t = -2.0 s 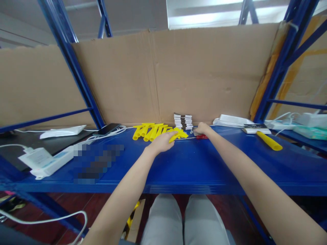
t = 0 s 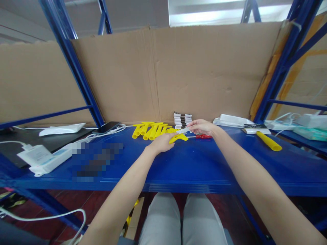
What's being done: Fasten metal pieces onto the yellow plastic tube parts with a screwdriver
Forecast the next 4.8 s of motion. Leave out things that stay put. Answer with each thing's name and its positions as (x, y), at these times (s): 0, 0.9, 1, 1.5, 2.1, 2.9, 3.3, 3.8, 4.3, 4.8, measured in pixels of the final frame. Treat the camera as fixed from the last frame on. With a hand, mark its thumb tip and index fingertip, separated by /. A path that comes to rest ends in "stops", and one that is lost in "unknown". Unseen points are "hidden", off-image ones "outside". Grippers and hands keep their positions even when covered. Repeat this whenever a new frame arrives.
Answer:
flat metal blade: (184, 130) (189, 136) (189, 136) (187, 135) (184, 134) (180, 131) (181, 131) (188, 138) (190, 137) (186, 136)
left hand: (173, 143)/(179, 133) (176, 145)/(182, 135) (176, 144)/(182, 135) (174, 142)/(182, 132) (172, 140)/(182, 133) (171, 140)/(180, 131) (172, 139)/(180, 131) (175, 142)/(185, 135) stops
right hand: (187, 130)/(187, 127) (181, 130)/(184, 129) (181, 131)/(184, 129) (181, 131)/(183, 131) (179, 132)/(183, 132) (180, 137)/(185, 137) (180, 134)/(185, 135) (179, 130)/(184, 132) stops

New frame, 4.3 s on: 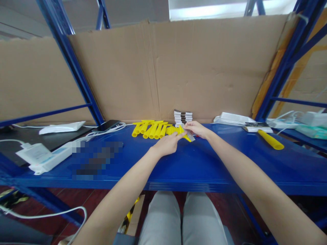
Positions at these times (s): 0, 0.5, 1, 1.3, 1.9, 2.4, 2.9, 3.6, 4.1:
yellow plastic T-shaped scraper handle: (180, 134) (179, 134) (176, 132) (162, 126) (163, 126) (163, 126) (167, 129) (178, 136) (178, 136)
flat metal blade: (190, 135) (187, 134) (180, 128) (166, 120) (167, 122) (168, 122) (170, 125) (182, 131) (184, 133)
small yellow plastic clamp plate: hidden hidden hidden hidden hidden (178, 131) (183, 127) stops
left hand: (176, 141)/(187, 132) (174, 140)/(184, 132) (170, 138)/(178, 128) (160, 132)/(165, 121) (162, 134)/(167, 122) (162, 135)/(168, 123) (164, 136)/(169, 126) (173, 140)/(181, 132) (174, 141)/(181, 132)
right hand: (181, 127)/(185, 130) (180, 129)/(183, 131) (178, 131)/(183, 132) (183, 128)/(184, 130) (179, 133)/(180, 130) (178, 132)/(178, 130) (186, 125)/(186, 125) (182, 123)/(183, 125) (180, 124)/(181, 127)

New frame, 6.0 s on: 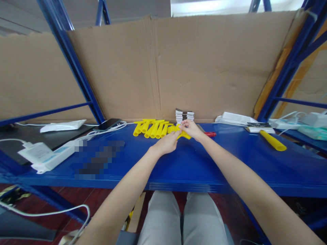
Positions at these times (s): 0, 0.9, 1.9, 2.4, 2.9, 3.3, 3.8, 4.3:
right hand: (179, 127)/(180, 124) (180, 127)/(183, 129) (183, 126)/(180, 126) (178, 131)/(183, 132) stops

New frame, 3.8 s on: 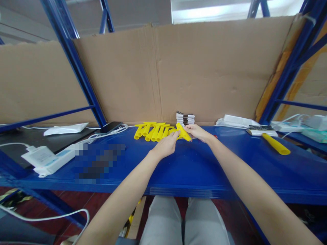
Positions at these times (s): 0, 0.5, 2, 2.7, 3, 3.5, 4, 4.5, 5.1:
yellow plastic T-shaped scraper handle: (180, 136) (181, 137) (179, 141) (183, 143) (183, 143) (181, 144) (179, 143) stops
small yellow plastic clamp plate: (184, 132) (185, 135) (184, 139) (188, 140) (189, 141) (189, 142) (187, 141) (187, 142) (185, 139)
left hand: (174, 141)/(181, 133) (175, 143)/(182, 133) (173, 145)/(181, 137) (176, 147)/(186, 140) (178, 147)/(186, 140) (177, 147)/(186, 140) (176, 146)/(185, 138) (176, 146)/(185, 138) (175, 146)/(182, 133)
right hand: (179, 129)/(184, 132) (180, 130)/(185, 133) (189, 135)/(188, 136) (190, 131)/(190, 133) (188, 126)/(189, 128) (184, 132)/(184, 133) (186, 133)/(179, 135) (185, 133)/(180, 135) (182, 135)/(180, 134)

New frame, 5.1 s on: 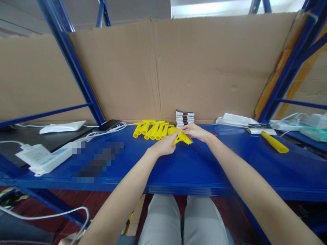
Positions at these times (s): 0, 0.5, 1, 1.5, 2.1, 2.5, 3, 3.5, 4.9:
yellow plastic T-shaped scraper handle: (177, 140) (174, 138) (167, 147) stops
small yellow plastic clamp plate: (184, 137) (184, 132) (176, 128) (175, 128) (175, 128) (175, 129) (176, 129) (173, 127) (171, 128)
left hand: (174, 144)/(181, 131) (175, 143)/(179, 129) (179, 140)/(175, 137) (179, 140)/(174, 137) (178, 140)/(174, 137) (178, 140)/(174, 137) (178, 140)/(174, 137) (176, 137)/(173, 135) (176, 137)/(175, 134)
right hand: (181, 133)/(180, 132) (183, 128)/(182, 129) (195, 131)/(193, 132) (195, 132)/(193, 133) (194, 132)/(193, 133) (194, 132)/(193, 134) (193, 130)/(192, 131) (178, 125)/(179, 126) (176, 129)/(178, 127)

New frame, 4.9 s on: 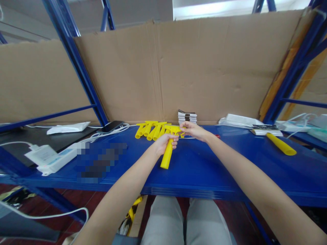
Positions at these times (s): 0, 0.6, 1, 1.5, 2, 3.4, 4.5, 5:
yellow plastic T-shaped scraper handle: (169, 148) (168, 149) (168, 149) (169, 148) (168, 147) (167, 148) (164, 147) (158, 146)
small yellow plastic clamp plate: (174, 129) (174, 128) (173, 129) (173, 128) (170, 126) (169, 128) (167, 125) (167, 125)
red-handled screwdriver: (217, 137) (217, 137) (217, 137) (217, 137) (203, 137) (211, 129) (208, 128) (206, 131)
left hand: (178, 138)/(177, 135) (179, 138)/(178, 135) (178, 138)/(179, 135) (177, 136)/(175, 134) (174, 134)/(173, 132) (174, 136)/(173, 134) (174, 134)/(169, 132) (170, 136)/(168, 132)
right hand: (179, 130)/(181, 128) (179, 129)/(181, 128) (180, 129)/(181, 125) (183, 124)/(184, 122) (204, 137)/(205, 137) (211, 131)/(210, 131) (210, 129)/(209, 130) (207, 132)/(206, 133)

